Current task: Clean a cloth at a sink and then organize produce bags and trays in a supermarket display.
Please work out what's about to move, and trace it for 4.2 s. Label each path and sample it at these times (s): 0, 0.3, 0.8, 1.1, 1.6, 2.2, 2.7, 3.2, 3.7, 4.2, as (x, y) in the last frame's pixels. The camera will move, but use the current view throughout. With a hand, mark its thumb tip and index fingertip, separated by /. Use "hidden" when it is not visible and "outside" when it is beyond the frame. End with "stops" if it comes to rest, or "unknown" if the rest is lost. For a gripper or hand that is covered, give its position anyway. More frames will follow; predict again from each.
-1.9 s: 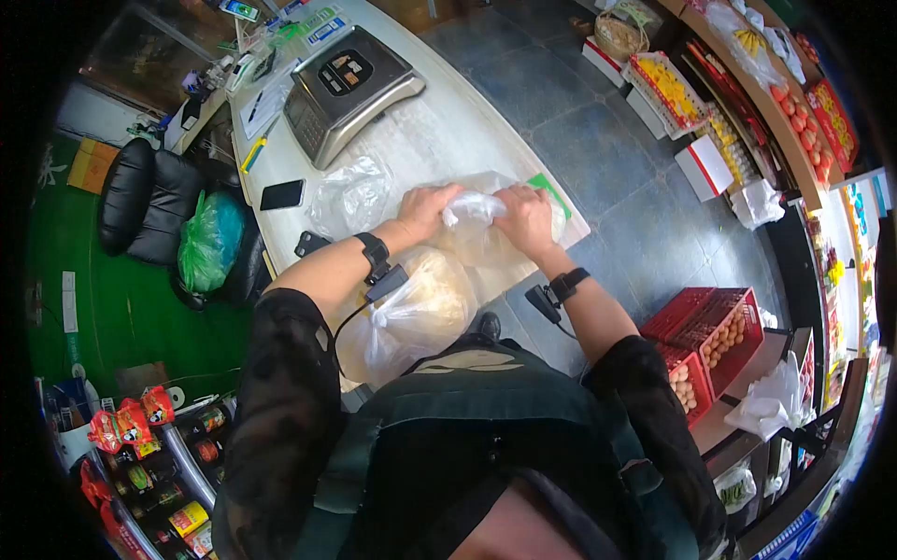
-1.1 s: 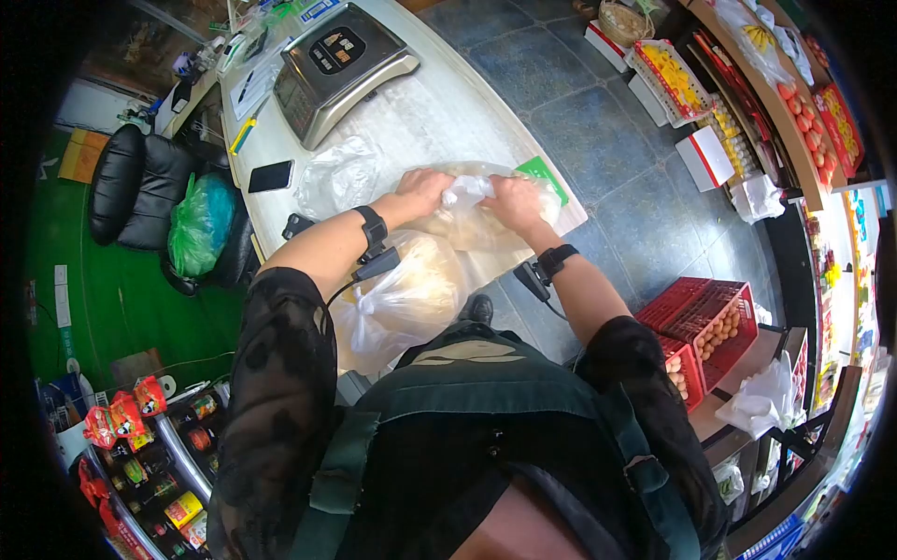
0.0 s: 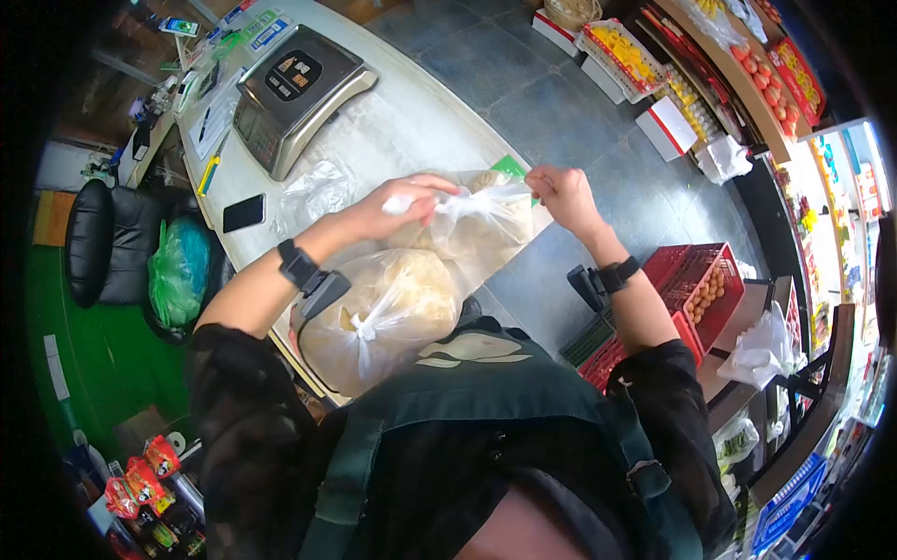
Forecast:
clear plastic bag of flat beige sheets: (474, 224) (466, 232) (464, 227) (464, 229) (458, 227) (456, 235) (605, 410) (581, 542) (623, 536) (655, 509)
knotted plastic bag of pale yellow food: (381, 311) (381, 311) (381, 311) (381, 311) (381, 311) (382, 313) (452, 345) (552, 477) (607, 490) (627, 493)
left hand: (437, 207)/(431, 219) (495, 207)/(492, 196) (469, 203)/(467, 206) (462, 183)/(463, 180) (408, 232)/(418, 212) (382, 347)/(374, 329) (404, 370)/(391, 377) (540, 489)/(535, 489) (611, 495)/(606, 495) (620, 508)/(614, 510)
right hand: (536, 182)/(532, 180) (463, 206)/(457, 188) (491, 203)/(492, 201) (466, 183)/(459, 182) (484, 198)/(483, 189) (459, 228)/(474, 220) (586, 415)/(594, 415) (588, 538)/(591, 539) (620, 540)/(624, 539) (653, 511)/(667, 502)

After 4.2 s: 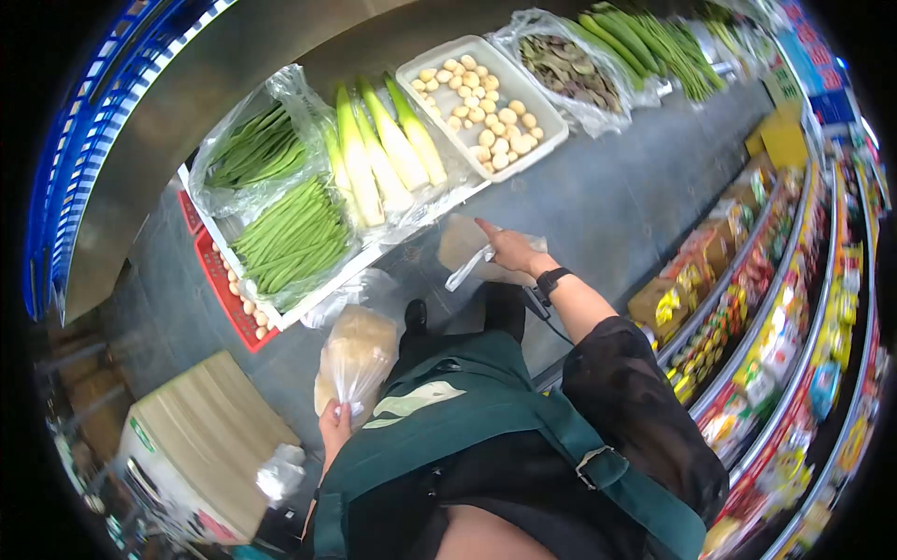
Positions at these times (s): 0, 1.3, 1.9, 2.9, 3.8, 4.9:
clear plastic bag of flat beige sheets: (484, 252) (529, 328) (472, 250) (551, 277) (539, 138) hidden
knotted plastic bag of pale yellow food: (357, 358) (556, 386) (556, 377) (525, 363) (504, 306) (445, 234)
wooden cabinet door: hidden (414, 299) (412, 319) stops
wooden cabinet door: (519, 166) (519, 166) (519, 166) (563, 215) (483, 236) (483, 236)
left hand: (345, 402)/(348, 410) (582, 413)/(584, 417) (587, 393)/(592, 392) (552, 377)/(557, 381) (533, 320)/(536, 327) (467, 202)/(467, 205)
right hand: (489, 255)/(478, 218) (526, 335)/(494, 321) (474, 256)/(456, 232) (579, 266)/(569, 265) (510, 156)/(514, 146) (495, 233)/(484, 247)

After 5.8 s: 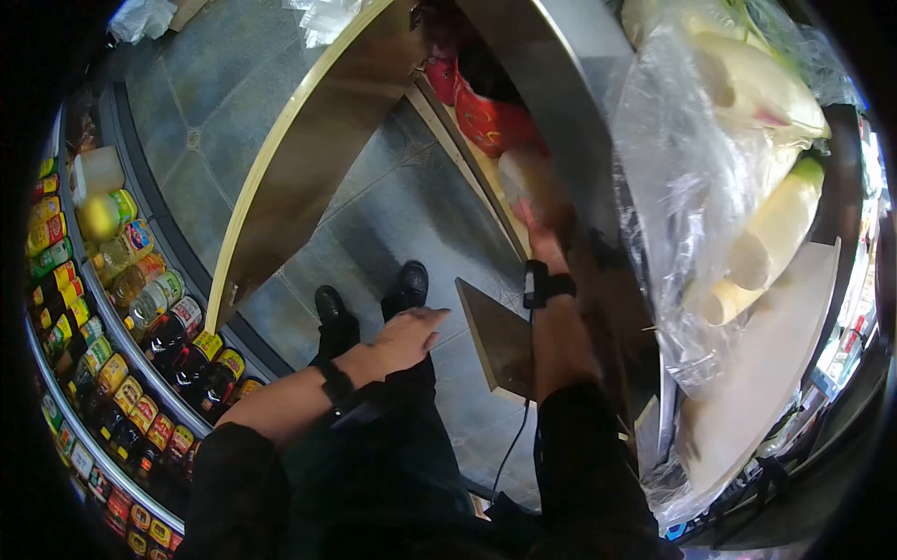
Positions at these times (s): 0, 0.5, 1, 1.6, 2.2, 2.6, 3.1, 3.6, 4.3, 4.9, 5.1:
wooden cabinet door: (301, 161) (301, 161) (395, 176) hidden hidden hidden hidden hidden hidden hidden hidden
left hand: (433, 335)/(447, 312) (276, 366)/(269, 332) (359, 393)/(358, 352) (570, 371)/(587, 316) (612, 362)/(612, 335) (455, 480)/(476, 394) unknown
right hand: (563, 200)/(553, 187) (553, 220)/(537, 209) (494, 438)/(471, 424) (620, 397)/(613, 365) (641, 400)/(631, 369) (645, 538)/(627, 483) (707, 494)/(696, 470) unknown

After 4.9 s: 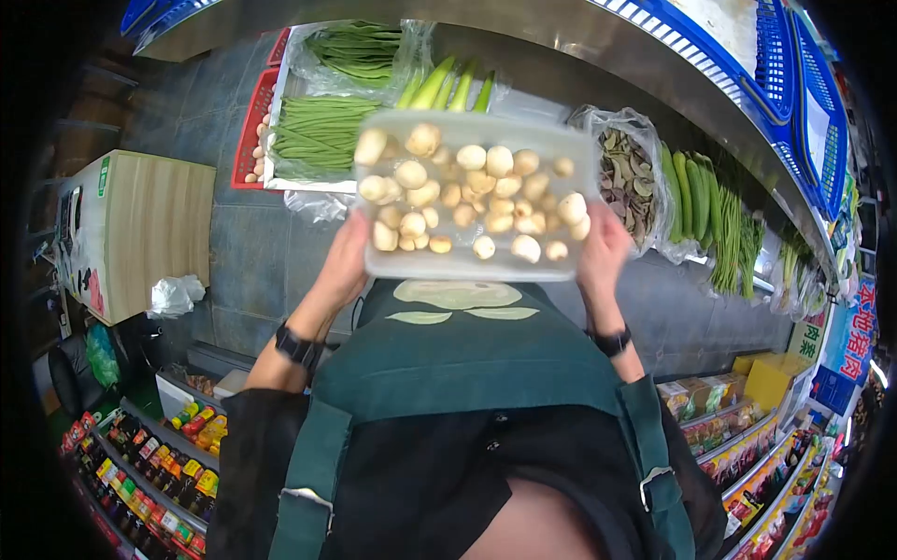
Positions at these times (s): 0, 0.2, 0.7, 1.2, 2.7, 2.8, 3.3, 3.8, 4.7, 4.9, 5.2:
white plastic tray of round pale vegetables: (474, 196) (468, 202) (446, 183) (431, 199) (359, 350) (361, 354) (357, 360) (333, 375) (264, 428) (264, 431) (282, 413)
small round pale vegetable: hidden (341, 187) hidden hidden (335, 312) hidden hidden hidden hidden hidden hidden
left hand: (360, 219)/(386, 206) (357, 216)/(383, 208) (337, 205)/(363, 191) (378, 253)/(363, 238) (382, 379)/(386, 376) (383, 379)/(386, 375) (379, 383)/(383, 379) (360, 394)/(362, 388) (302, 438)/(302, 427) (298, 440)/(297, 429) (297, 433)/(296, 422)
right hand: (596, 214)/(585, 208) (584, 205)/(571, 202) (570, 185)/(556, 181) (516, 156)/(507, 151) (355, 299)/(346, 299) (361, 300)/(355, 299) (355, 304)/(351, 303) (318, 360)/(307, 357) (263, 360)/(260, 349) (278, 362)/(274, 350) (319, 373)/(321, 345)

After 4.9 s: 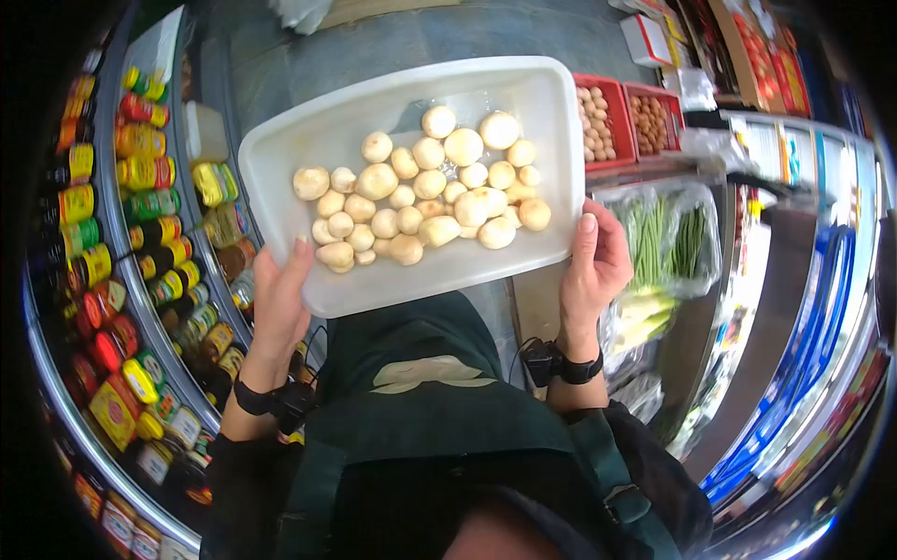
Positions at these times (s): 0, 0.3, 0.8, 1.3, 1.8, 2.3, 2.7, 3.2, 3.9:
white plastic tray of round pale vegetables: (416, 185) (620, 309) (669, 472) (658, 502) (620, 527) (595, 544) (597, 525) (587, 519) (630, 534)
left hand: (302, 239)/(310, 218) (352, 247)/(350, 221) (595, 394)/(579, 367) (655, 458)/(645, 446) (656, 448)/(646, 440) (624, 487)/(618, 478) (614, 502)/(609, 492) (608, 499)/(602, 488) (639, 381)/(632, 366)
right hand: (587, 220)/(587, 202) (607, 315)/(618, 295) (628, 446)/(617, 439) (605, 508)/(602, 501) (579, 533)/(576, 528) (570, 543)/(568, 540) (579, 523)/(576, 521) (569, 526)/(566, 517) (633, 483)/(633, 476)

